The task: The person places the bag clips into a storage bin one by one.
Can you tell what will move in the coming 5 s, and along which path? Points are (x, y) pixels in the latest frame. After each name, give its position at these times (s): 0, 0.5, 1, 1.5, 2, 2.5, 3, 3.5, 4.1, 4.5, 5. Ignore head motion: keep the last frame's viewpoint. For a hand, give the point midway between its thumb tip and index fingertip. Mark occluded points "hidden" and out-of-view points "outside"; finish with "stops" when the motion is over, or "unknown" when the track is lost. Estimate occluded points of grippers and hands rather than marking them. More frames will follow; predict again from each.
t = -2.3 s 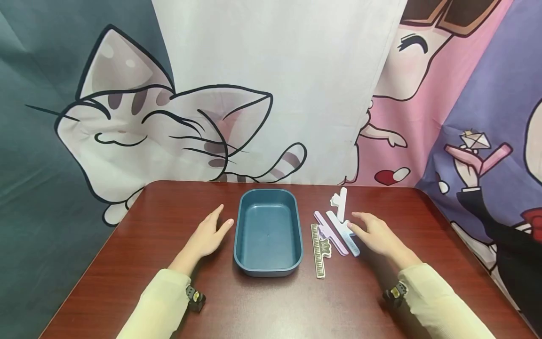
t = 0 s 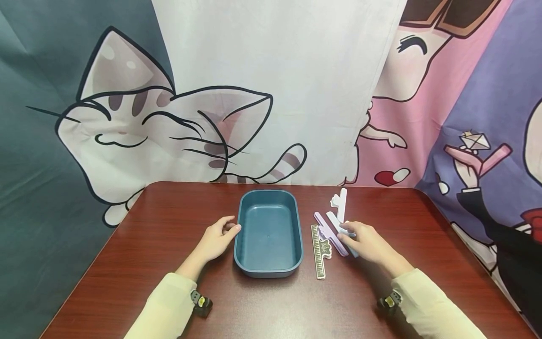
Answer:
right hand: (340, 232) (336, 236) (332, 240) (329, 246) (328, 246) (328, 249) (324, 249) stops

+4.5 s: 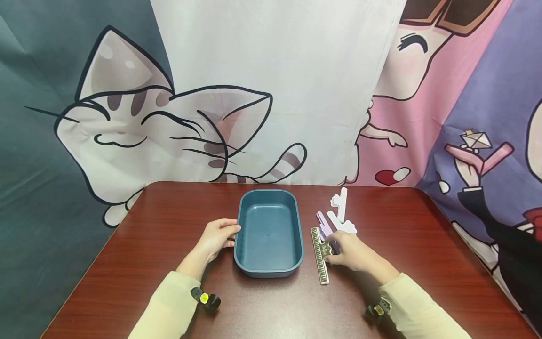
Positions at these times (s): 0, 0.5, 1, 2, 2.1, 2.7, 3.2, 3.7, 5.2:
piano-key patterned bag clip: (320, 255) (320, 256) (319, 253) (318, 247) (318, 246) (317, 243) (317, 241) (316, 240) (313, 237)
right hand: (326, 252) (325, 253) (323, 250) (324, 242) (325, 241) (324, 237) (324, 236) (323, 235) (319, 232)

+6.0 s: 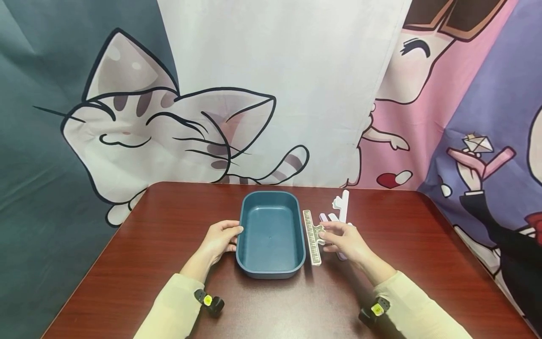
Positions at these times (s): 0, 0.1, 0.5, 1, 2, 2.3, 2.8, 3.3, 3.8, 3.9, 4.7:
piano-key patterned bag clip: (313, 237) (313, 237) (312, 235) (309, 234) (303, 231) (301, 231) (298, 232) (292, 232) (291, 232) (290, 232) (286, 229)
right hand: (320, 232) (320, 231) (319, 230) (317, 227) (309, 224) (307, 224) (303, 225) (297, 225) (296, 224) (295, 224) (290, 222)

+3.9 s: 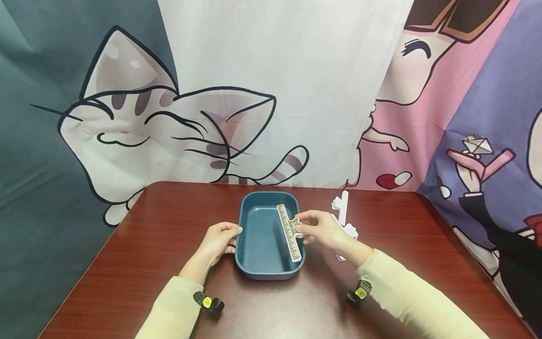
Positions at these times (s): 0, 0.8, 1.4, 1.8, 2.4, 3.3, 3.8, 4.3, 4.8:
piano-key patterned bag clip: (290, 233) (285, 230) (280, 233) (277, 235) (272, 237) (267, 241) (263, 242) (258, 244) (255, 244)
right hand: (295, 225) (289, 223) (285, 225) (281, 227) (276, 231) (271, 234) (267, 237) (263, 240) (260, 241)

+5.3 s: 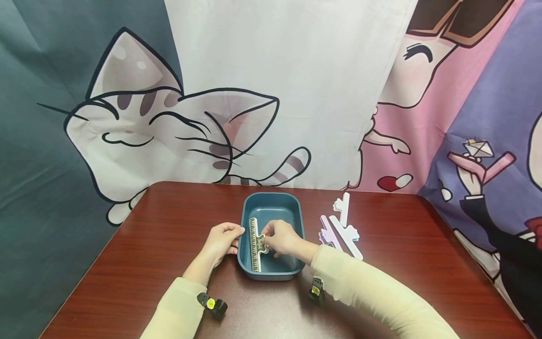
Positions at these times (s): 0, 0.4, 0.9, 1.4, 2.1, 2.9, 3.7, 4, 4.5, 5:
right hand: (262, 241) (261, 239) (263, 239) (263, 241) (261, 243) (262, 247) (263, 249) (264, 248) (269, 246) (275, 244)

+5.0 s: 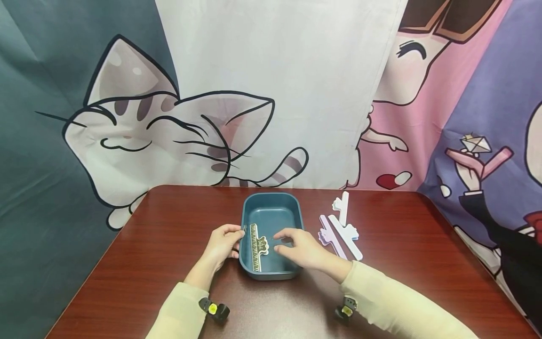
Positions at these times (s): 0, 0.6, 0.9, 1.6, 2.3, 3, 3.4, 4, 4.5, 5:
right hand: (273, 245) (277, 241) (279, 240) (284, 237) (291, 235) (297, 232) (304, 228) (311, 227) (316, 228) (319, 230)

